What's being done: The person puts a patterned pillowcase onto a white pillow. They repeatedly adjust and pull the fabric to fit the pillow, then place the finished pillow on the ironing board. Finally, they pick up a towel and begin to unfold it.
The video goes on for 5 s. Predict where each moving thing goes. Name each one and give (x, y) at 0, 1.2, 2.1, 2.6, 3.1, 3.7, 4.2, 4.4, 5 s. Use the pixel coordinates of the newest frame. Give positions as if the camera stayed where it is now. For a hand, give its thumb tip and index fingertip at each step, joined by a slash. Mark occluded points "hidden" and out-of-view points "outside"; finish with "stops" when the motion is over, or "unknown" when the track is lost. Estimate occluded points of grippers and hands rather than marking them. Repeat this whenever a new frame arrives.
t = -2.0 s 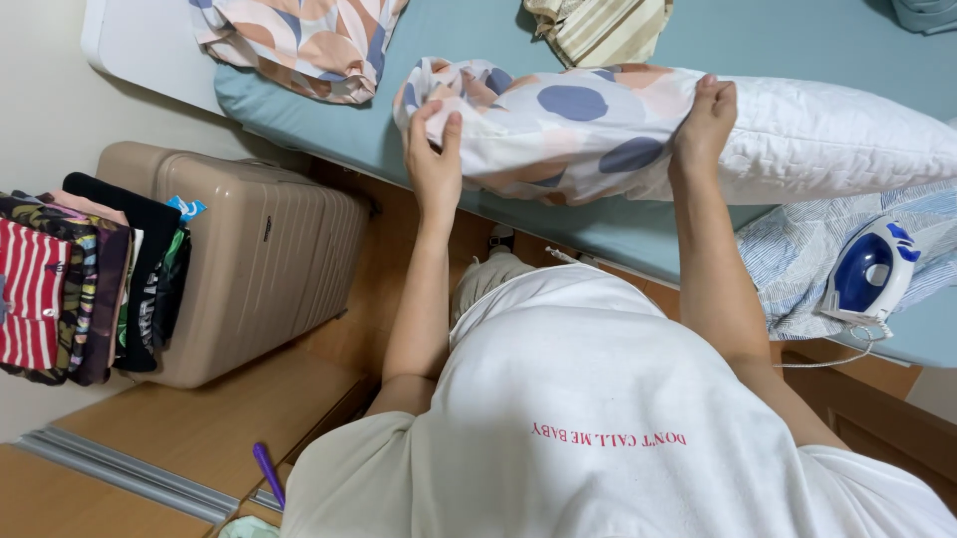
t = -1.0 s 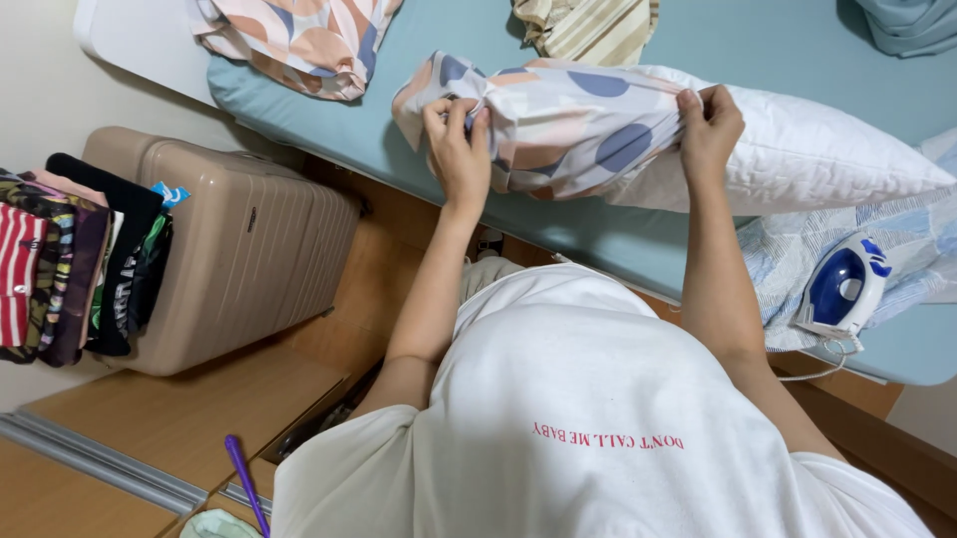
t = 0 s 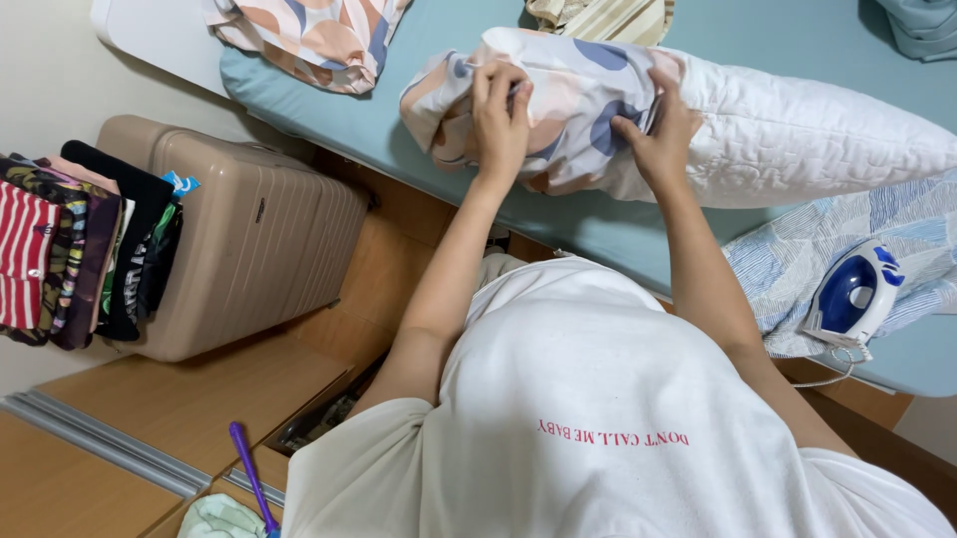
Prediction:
white quilted pillow: (778, 138) (781, 87) (781, 78) (689, 173) (658, 163) (635, 192) (652, 186) (754, 221) (713, 220)
peach and blue patterned pillowcase: (553, 112) (558, 79) (563, 79) (497, 140) (466, 166) (451, 153) (481, 135) (527, 139) (480, 134)
left hand: (525, 87)/(521, 85) (589, 143)/(577, 101) (613, 185)/(606, 176) (636, 78)/(619, 61) (573, 176)/(557, 159) (399, 224)/(404, 188) (387, 128)/(404, 114) (388, 110)/(413, 84) (549, 170)/(549, 145)
right hand: (618, 126)/(665, 68) (671, 108)/(664, 121) (639, 148)/(645, 152) (648, 109)/(638, 134) (518, 232)/(513, 224) (573, 99)/(545, 97) (578, 167)/(559, 154) (639, 167)/(631, 142) (591, 146)/(599, 148)

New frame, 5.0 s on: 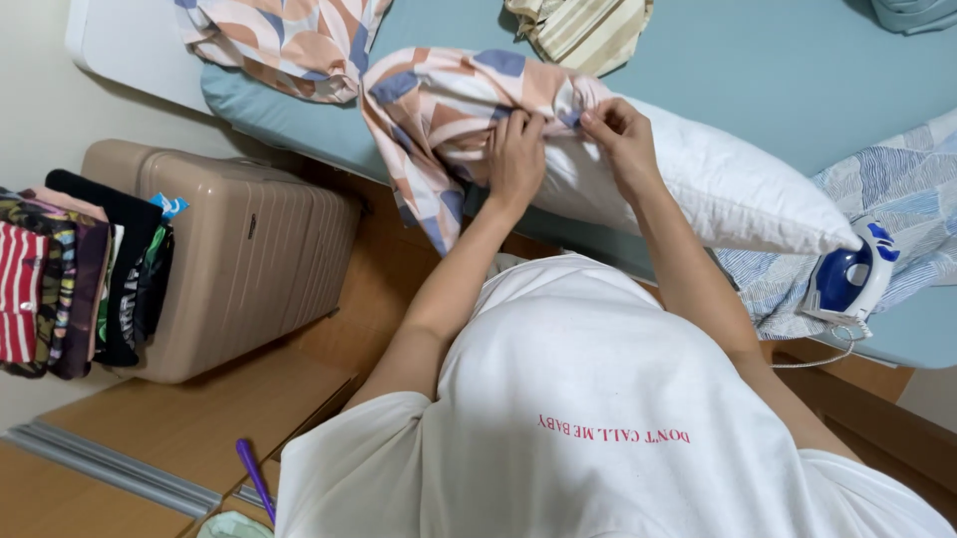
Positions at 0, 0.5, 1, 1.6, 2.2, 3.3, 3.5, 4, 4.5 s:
white quilted pillow: (710, 182) (712, 173) (707, 134) (735, 137) (744, 155) (741, 149) (735, 149) (716, 120) (712, 96)
peach and blue patterned pillowcase: (471, 112) (478, 116) (475, 97) (505, 107) (487, 111) (493, 106) (485, 97) (480, 95) (490, 100)
left hand: (542, 145)/(541, 120) (607, 117)/(605, 103) (562, 137)/(579, 117) (435, 95)/(413, 50) outside (468, 85)/(451, 90) (473, 77)/(467, 78) (551, 141)/(544, 139) (501, 115)/(520, 55)
right hand: (583, 116)/(591, 118) (591, 131)/(594, 128) (585, 98)/(580, 92) (638, 110)/(628, 124) (643, 105)/(645, 127) (635, 99)/(638, 116) (617, 107)/(624, 119) (555, 130)/(565, 131) (600, 114)/(597, 116)

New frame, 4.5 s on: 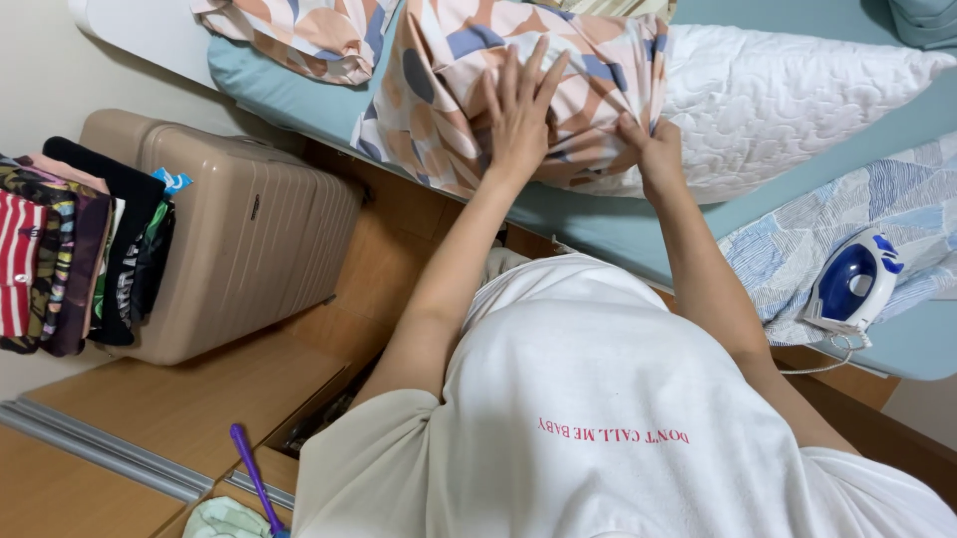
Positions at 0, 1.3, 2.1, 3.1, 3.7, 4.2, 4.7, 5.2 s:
white quilted pillow: (748, 105) (828, 59) (675, 83) (612, 54) (607, 55) (593, 55) (657, 50) (707, 54)
peach and blue patterned pillowcase: (516, 93) (577, 102) (606, 207) (602, 213) (582, 210) (583, 208) (595, 212) (624, 220)
left hand: (525, 109)/(552, 48) (521, 53)/(517, 14) (572, 134)/(579, 122) (629, 178)/(630, 150) (618, 137)/(599, 117) (621, 111)/(612, 108) (650, 107)/(645, 110) (682, 141)/(682, 146)
right hand: (628, 115)/(625, 117) (780, 114)/(737, 81) (740, 129)/(756, 96) (640, 102)/(679, 60) (624, 139)/(657, 88) (616, 186)/(637, 158) (688, 149)/(693, 132) (752, 127)/(759, 123)

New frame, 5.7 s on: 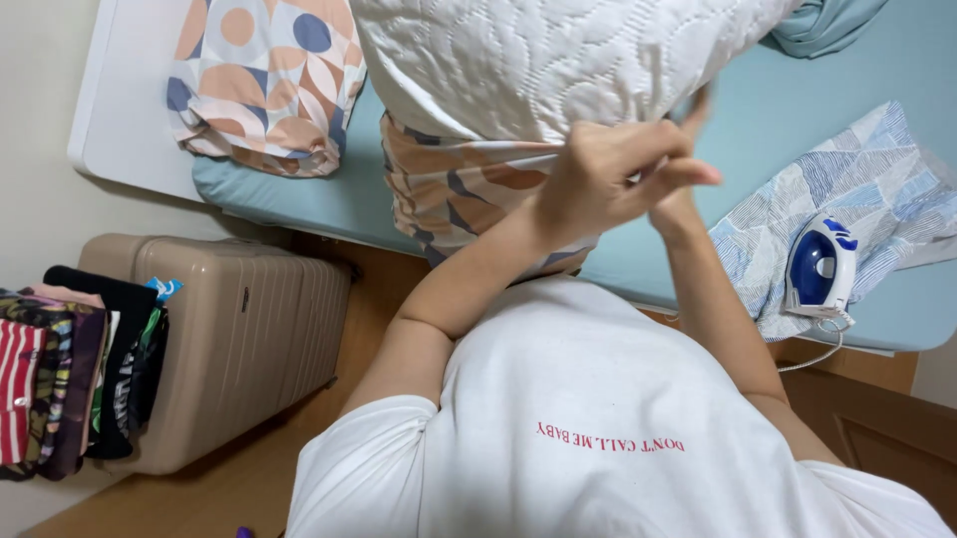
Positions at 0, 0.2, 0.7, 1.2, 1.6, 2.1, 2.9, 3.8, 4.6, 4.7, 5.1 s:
white quilted pillow: (546, 63) (539, 78) (589, 72) (606, 68) (639, 57) (672, 198) (661, 160) (692, 171) (698, 213) (698, 216) (662, 269)
peach and blue patterned pillowcase: (478, 194) (470, 211) (546, 210) (514, 194) (432, 170) (441, 109) (466, 111) (511, 104) (499, 129) (500, 132) (523, 135)
left hand: (706, 175)/(691, 166) (700, 178)/(668, 165) (459, 155)/(448, 164) (382, 107)/(395, 115) (471, 150)/(481, 142) (523, 113)/(520, 105) (597, 154)/(599, 127) (481, 61)/(487, 69) (562, 148)/(556, 141) (565, 152)/(558, 146) (513, 144)/(477, 130)
right hand: (642, 136)/(691, 85) (608, 141)/(615, 145) (644, 122)/(649, 91) (768, 52)/(783, 4) (528, 130)/(513, 93) (554, 159)/(557, 156) (601, 136)/(602, 103) (601, 133)/(618, 117) (518, 73)/(533, 80) (517, 78)/(536, 88) (616, 153)/(628, 169)

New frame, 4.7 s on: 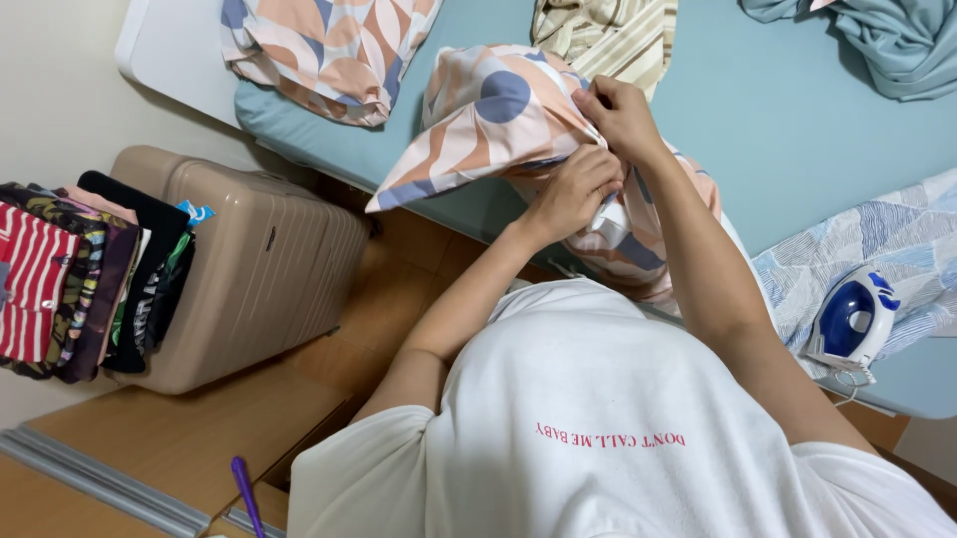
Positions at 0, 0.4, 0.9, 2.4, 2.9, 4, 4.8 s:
white quilted pillow: (740, 276) (690, 319) (715, 280) hidden (484, 176) (555, 23) (539, 140)
peach and blue patterned pillowcase: (553, 149) (574, 155) (568, 157) (677, 119) (682, 92) outside (676, 30)
left hand: (618, 186)/(613, 179) (567, 168)/(533, 149) (551, 169)/(537, 166) (542, 106)/(512, 89) (568, 51)/(567, 47) (625, 15)/(628, 0) (602, 31)/(596, 26)
right hand: (579, 95)/(596, 108) (662, 186)/(671, 205) (633, 155)/(654, 146) (794, 88)/(825, 60) (793, 98)/(875, 87) (632, 31)/outside (586, 157)/(587, 158)

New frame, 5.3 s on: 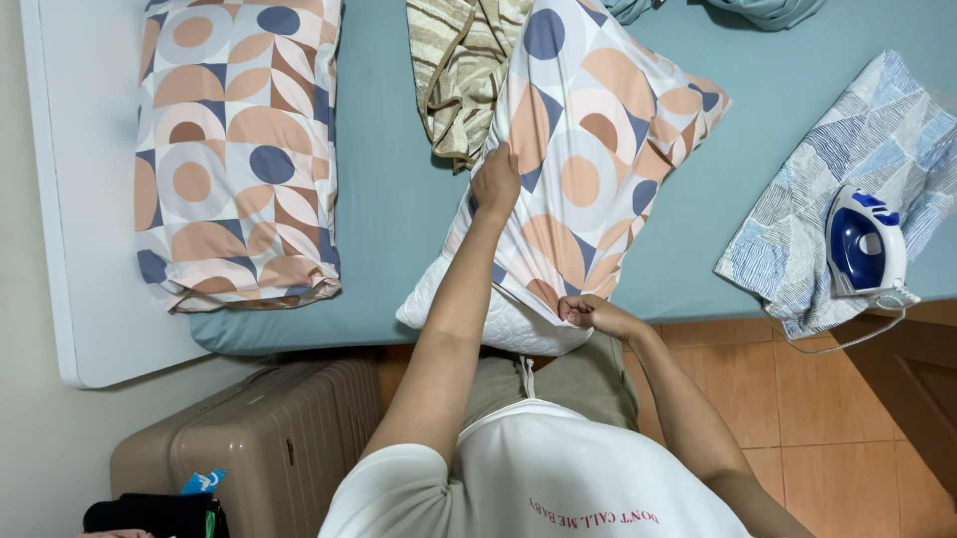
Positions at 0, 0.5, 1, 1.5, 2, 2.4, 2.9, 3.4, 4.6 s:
white quilted pillow: (501, 317) (514, 372) (523, 412) (530, 403) (535, 397) (526, 382) (531, 380) (548, 416) hidden
peach and blue patterned pillowcase: (576, 164) (586, 196) (615, 232) (608, 227) (564, 212) (549, 203) (523, 202) (573, 236) (539, 310)
left hand: (515, 155)/(507, 157) (555, 237)/(544, 242) (540, 293)/(530, 289) (543, 280)/(533, 287) (503, 268)/(495, 275) (474, 246)/(471, 251) (466, 284)/(461, 295) (434, 304)/(430, 274) (436, 265)/(427, 248)
right hand: (565, 323)/(567, 325) (574, 212)/(597, 203) (551, 315)/(572, 319) (586, 299)/(600, 275) (579, 304)/(596, 266) (582, 329)/(577, 321) (614, 217)/(629, 216) (728, 243)/(715, 218) (677, 277)/(682, 284)

